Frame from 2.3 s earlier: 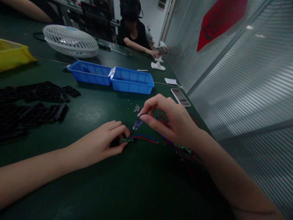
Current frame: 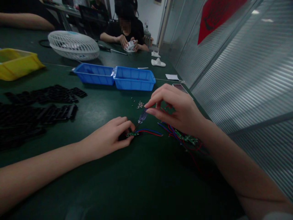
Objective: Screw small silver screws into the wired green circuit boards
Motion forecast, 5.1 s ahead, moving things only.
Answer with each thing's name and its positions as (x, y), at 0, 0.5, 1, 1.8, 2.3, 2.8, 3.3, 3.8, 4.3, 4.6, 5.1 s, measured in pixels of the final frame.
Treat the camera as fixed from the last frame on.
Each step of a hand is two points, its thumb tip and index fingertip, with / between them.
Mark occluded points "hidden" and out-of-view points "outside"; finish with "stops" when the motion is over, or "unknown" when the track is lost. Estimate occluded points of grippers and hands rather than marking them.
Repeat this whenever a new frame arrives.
small screwdriver with translucent blue-purple handle: (143, 117) (149, 123) (145, 118) (151, 120) (145, 119) (142, 116) (148, 120) (144, 118) (144, 115) (148, 119) (148, 117)
right hand: (151, 113)/(149, 110) (147, 114)/(156, 119) (149, 112)/(146, 110) (148, 110)/(158, 119) (147, 117)/(146, 111) (152, 110)/(144, 108) (151, 114)/(152, 117) (147, 115)/(144, 111) (150, 108)/(144, 107) (147, 113)/(151, 113) (153, 113)/(141, 109)

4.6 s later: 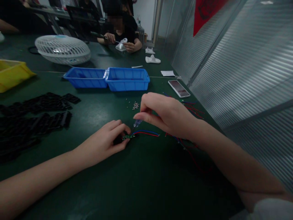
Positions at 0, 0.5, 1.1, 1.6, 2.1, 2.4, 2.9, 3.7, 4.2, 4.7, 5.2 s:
small screwdriver with translucent blue-purple handle: (138, 122) (138, 120) (132, 117) (140, 119) (130, 117) (134, 120) (139, 120) (140, 125) (134, 120) (132, 118) (138, 123)
right hand: (136, 117)/(142, 116) (143, 116)/(132, 112) (142, 114)/(135, 110) (142, 112)/(141, 115) (140, 116)/(130, 108) (139, 115)/(141, 112) (143, 114)/(133, 112) (140, 116)/(148, 118) (140, 118)/(137, 112) (138, 112)/(137, 109) (142, 117)/(133, 117)

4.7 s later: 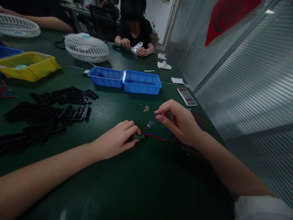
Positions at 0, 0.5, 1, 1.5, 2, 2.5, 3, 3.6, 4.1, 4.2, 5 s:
small screwdriver with translucent blue-purple handle: (152, 122) (155, 127) (150, 122) (151, 122) (155, 127) (151, 123) (156, 129) (153, 123) (152, 122) (153, 125) (152, 127)
right hand: (159, 119)/(156, 115) (161, 122)/(152, 121) (160, 121)/(152, 115) (159, 120)/(154, 116) (155, 121)/(159, 124) (158, 122)/(156, 117) (156, 122)/(162, 126) (158, 120)/(158, 115) (158, 118)/(158, 115) (157, 118)/(159, 117) (156, 125)/(155, 120)

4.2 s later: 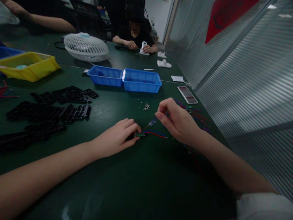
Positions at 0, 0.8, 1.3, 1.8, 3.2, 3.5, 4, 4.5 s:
small screwdriver with translucent blue-purple handle: (153, 122) (152, 123) (153, 120) (155, 123) (153, 126) (152, 122) (153, 123) (156, 129)
right hand: (157, 115)/(159, 114) (156, 122)/(155, 116) (158, 116)/(157, 116) (160, 118)/(155, 121) (158, 122)/(148, 118) (158, 118)/(159, 115) (155, 119)/(160, 115) (161, 126)/(158, 122)

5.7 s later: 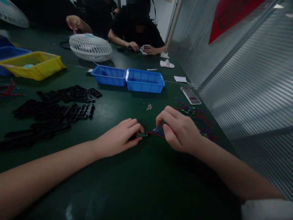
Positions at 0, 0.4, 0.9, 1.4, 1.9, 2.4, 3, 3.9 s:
small screwdriver with translucent blue-purple handle: (158, 129) (156, 124) (155, 122) (159, 127) (153, 120) (159, 127) (155, 128) (159, 125)
right hand: (163, 126)/(160, 127) (159, 124)/(156, 117) (160, 120)/(161, 117) (164, 123)/(155, 121) (163, 119)/(154, 112) (161, 119)/(166, 125) (158, 128)/(155, 123) (160, 121)/(162, 122)

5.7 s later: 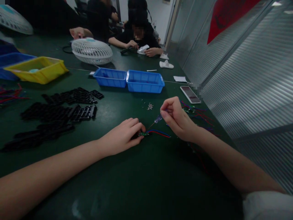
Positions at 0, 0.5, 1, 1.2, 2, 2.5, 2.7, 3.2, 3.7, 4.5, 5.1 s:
small screwdriver with translucent blue-purple handle: (159, 119) (155, 120) (160, 124) (159, 122) (155, 118) (160, 121) (158, 120) (157, 118) (160, 121) (156, 118) (162, 126)
right hand: (162, 114)/(159, 110) (161, 118)/(158, 114) (160, 116)/(163, 121) (163, 116)/(154, 114) (162, 115)/(160, 113) (163, 115)/(156, 116) (162, 116)/(160, 111) (163, 113)/(162, 111) (165, 116)/(160, 118) (164, 114)/(161, 111) (161, 116)/(166, 122)

